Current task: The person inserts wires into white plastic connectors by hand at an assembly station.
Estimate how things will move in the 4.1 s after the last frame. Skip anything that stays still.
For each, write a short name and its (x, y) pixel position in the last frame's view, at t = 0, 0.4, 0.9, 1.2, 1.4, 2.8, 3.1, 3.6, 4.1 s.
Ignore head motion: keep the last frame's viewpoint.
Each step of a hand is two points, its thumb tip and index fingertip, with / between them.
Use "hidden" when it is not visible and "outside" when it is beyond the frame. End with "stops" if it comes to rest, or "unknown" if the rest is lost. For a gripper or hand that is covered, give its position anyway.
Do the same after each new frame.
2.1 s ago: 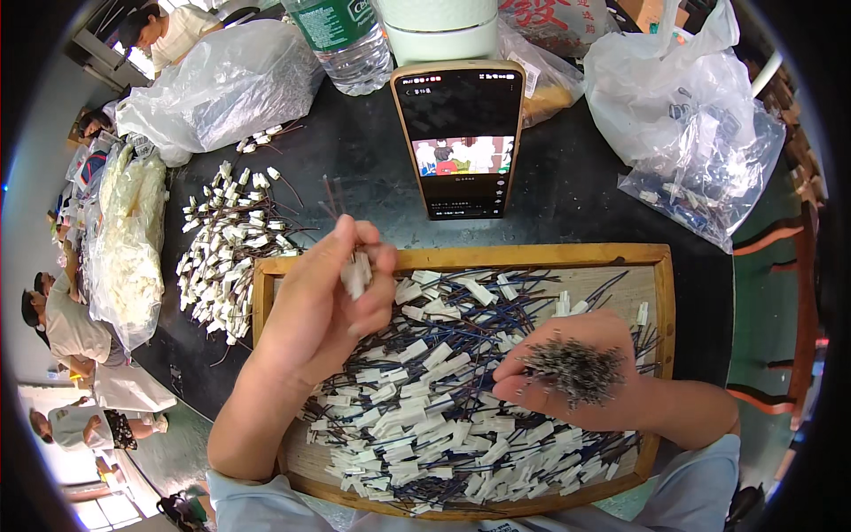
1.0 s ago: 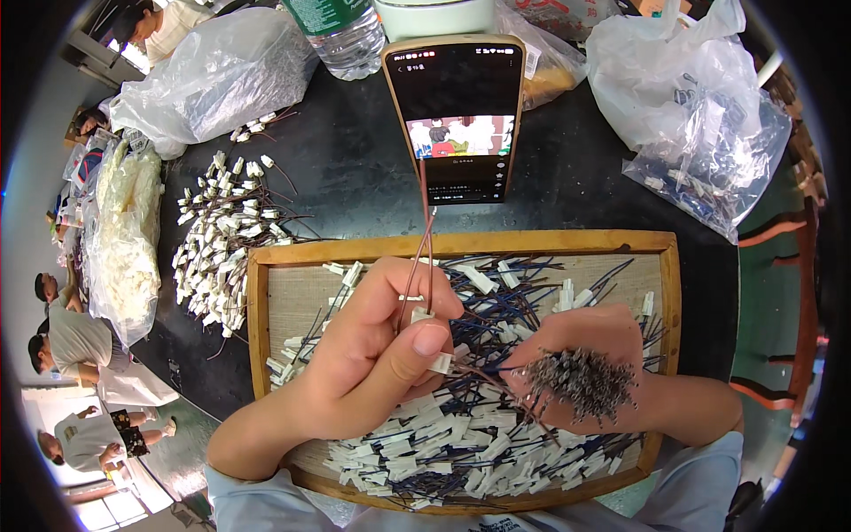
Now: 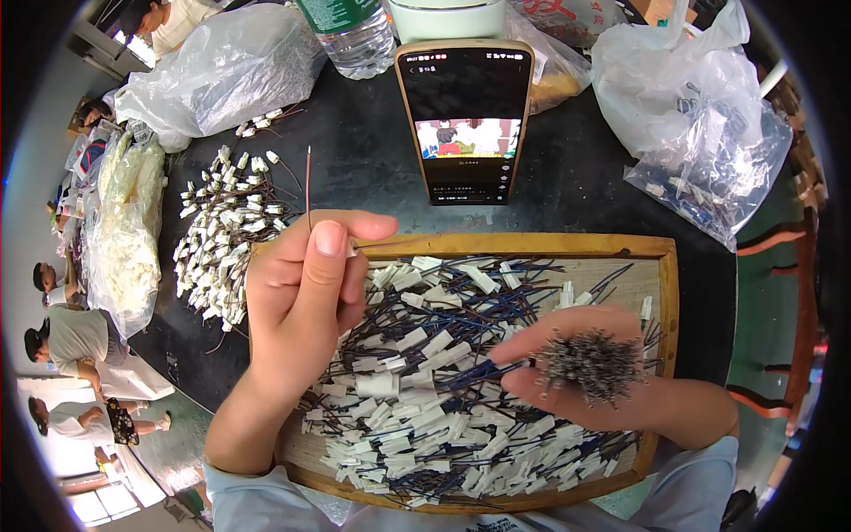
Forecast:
bundle of dark blue wires: (589, 364) (591, 342) (603, 364) (605, 355) (587, 368) (607, 355) (604, 350) (615, 368) (594, 369)
few white connectors with brown wires: (340, 247) (440, 326) (454, 350) (468, 368) (486, 376) (441, 292) (466, 340) (472, 341) (491, 365)
left hand: (332, 234)/(382, 234) (447, 342)/(453, 265) (458, 375)/(462, 333) (469, 384)/(475, 349) (476, 385)/(481, 360) (419, 314)/(434, 272) (446, 354)/(468, 312) (450, 358)/(466, 324) (465, 381)/(485, 351)
right hand: (514, 385)/(507, 341) (514, 362)/(526, 324) (524, 383)/(521, 344) (522, 387)/(517, 356) (515, 393)/(508, 364) (538, 368)/(547, 321) (542, 349)/(550, 328) (536, 364)/(550, 341) (523, 387)/(519, 346)

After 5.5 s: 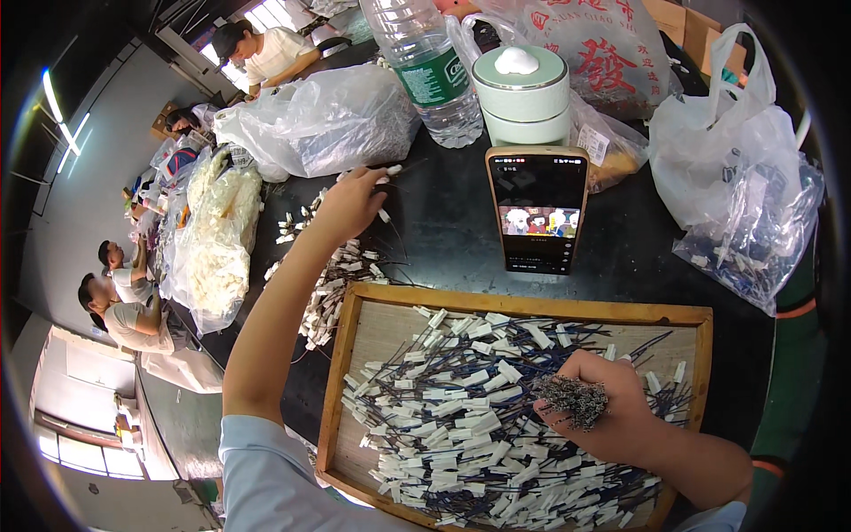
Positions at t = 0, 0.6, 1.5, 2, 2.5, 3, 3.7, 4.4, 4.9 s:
bundle of dark blue wires: (573, 400) (561, 406) (557, 408) (557, 407) (554, 408) (550, 412) stops
white connector with brown wire: (392, 170) (432, 187) (432, 187) (432, 187) (432, 187) (435, 188) hidden hidden hidden
bunch of white connectors with brown wires: hidden hidden hidden hidden hidden hidden (399, 195) (359, 177) (323, 182)
left hand: (380, 194)/(381, 170) (404, 186)/(415, 167) (398, 206)/(389, 203) (388, 242)/(397, 224) (396, 184)/(400, 195) (439, 188)/(423, 193) (402, 200)/(390, 195) (354, 184)/(351, 177) (326, 184)/(319, 185)

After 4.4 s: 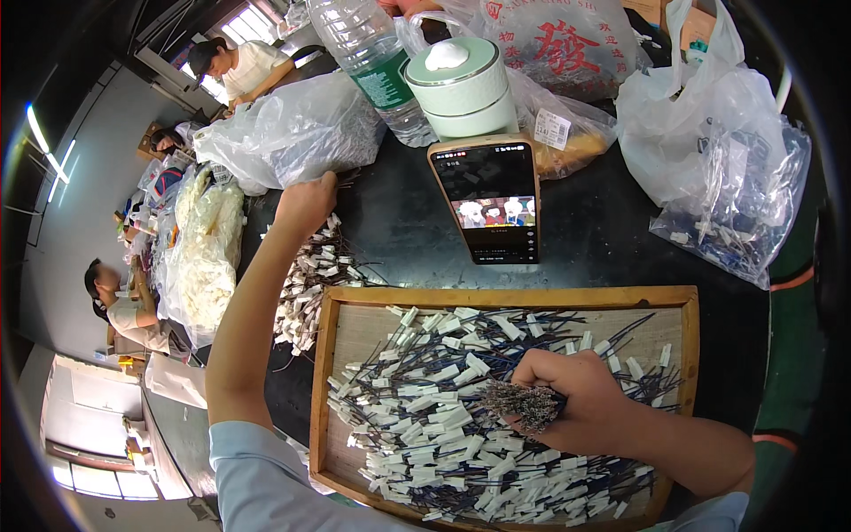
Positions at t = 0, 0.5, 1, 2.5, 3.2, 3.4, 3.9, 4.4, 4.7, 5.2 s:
bunch of white connectors with brown wires: (332, 184) (299, 192) (370, 200) (306, 191) (373, 204) (378, 211) (374, 224) (314, 215) (286, 211) (318, 212)
left hand: (328, 191)/(325, 184) (302, 193)/(295, 195) (363, 199)/(367, 193) (316, 184)/(312, 194) (375, 214)/(365, 202) (383, 223)/(375, 207) (367, 236)/(379, 218) (317, 182)/(331, 192) (284, 184)/(291, 185) (322, 218)/(327, 210)

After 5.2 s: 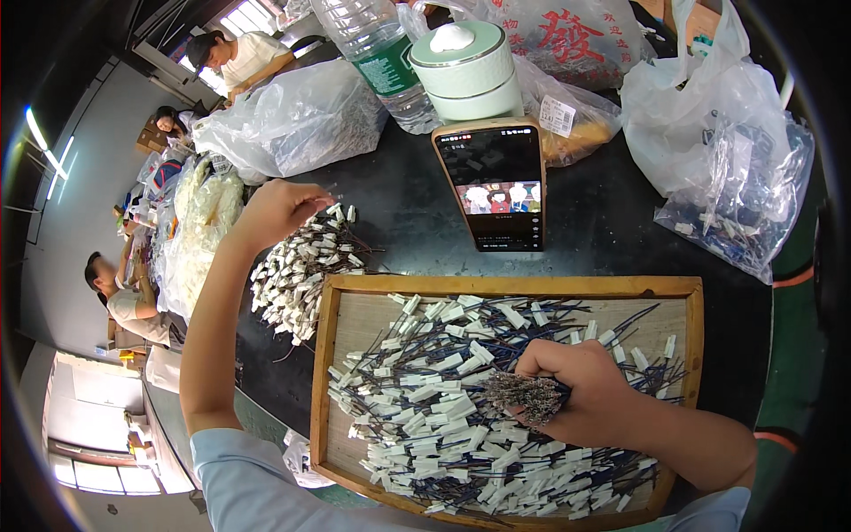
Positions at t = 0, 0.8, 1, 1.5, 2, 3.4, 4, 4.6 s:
bunch of white connectors with brown wires: (319, 199) (354, 217) (358, 203) (333, 197) (328, 206) (299, 204) (369, 203) (357, 188)
left hand: (323, 206)/(328, 198) (340, 228)/(338, 215) (350, 214)/(345, 206) (339, 201)/(327, 206) (336, 178)/(341, 198) (309, 220)/(310, 215) (361, 215)/(362, 201) (361, 202)/(350, 202)

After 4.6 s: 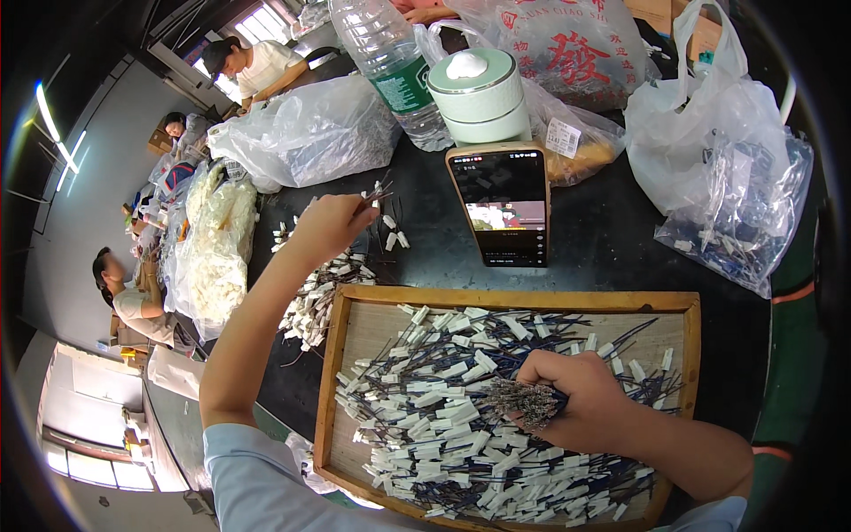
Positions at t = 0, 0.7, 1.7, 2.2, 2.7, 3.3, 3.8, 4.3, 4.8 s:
bundle of dark blue wires: (525, 402) (521, 403) (521, 404) (521, 404) (520, 403) (539, 390) (554, 371) (579, 371) (586, 373)
bunch of white connectors with brown wires: (371, 201) (360, 210) (370, 238) (375, 229) (334, 216) (358, 236) (430, 318) (442, 324) (447, 342)
left hand: (374, 215)/(363, 214) (361, 216)/(347, 219) (377, 252)/(363, 244) (373, 239)/(362, 232) (332, 191)/(342, 200) (357, 195)/(373, 187) (448, 284)/(466, 292) (451, 306)/(472, 318) (450, 338)/(505, 329)
right hand: (512, 421)/(526, 393) (514, 422)/(526, 390) (514, 422)/(526, 390) (515, 422)/(525, 391) (514, 422)/(526, 389) (513, 412)/(531, 391) (524, 393)/(520, 377) (529, 388)/(541, 371) (531, 387)/(543, 375)

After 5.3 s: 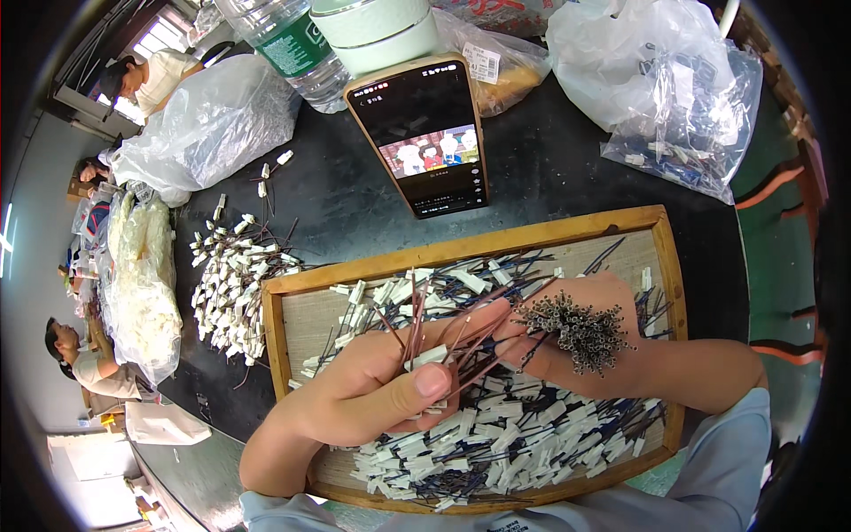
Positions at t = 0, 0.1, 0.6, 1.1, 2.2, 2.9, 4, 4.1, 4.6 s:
bundle of dark blue wires: (574, 330) (571, 337) (573, 343) (570, 340) (604, 258) (550, 285) (577, 299) (577, 306) (589, 333)
bunch of white connectors with brown wires: (427, 359) (429, 359) (444, 374) (449, 359) (356, 301) (349, 291) (395, 279) (392, 275) (395, 326)
left hand: (452, 377)/(473, 329) (455, 375)/(474, 329) (476, 393)/(490, 352) (475, 385)/(500, 320) (371, 286)/(396, 313) (354, 248)/(385, 243) (402, 264)/(448, 237) (404, 275)/(449, 245) (423, 319)/(467, 286)
right hand: (510, 365)/(503, 326) (512, 367)/(505, 329) (508, 374)/(501, 343) (515, 370)/(505, 339) (536, 290)/(534, 279) (515, 322)/(509, 302) (534, 321)/(535, 307) (531, 330)/(528, 321) (531, 347)/(528, 319)

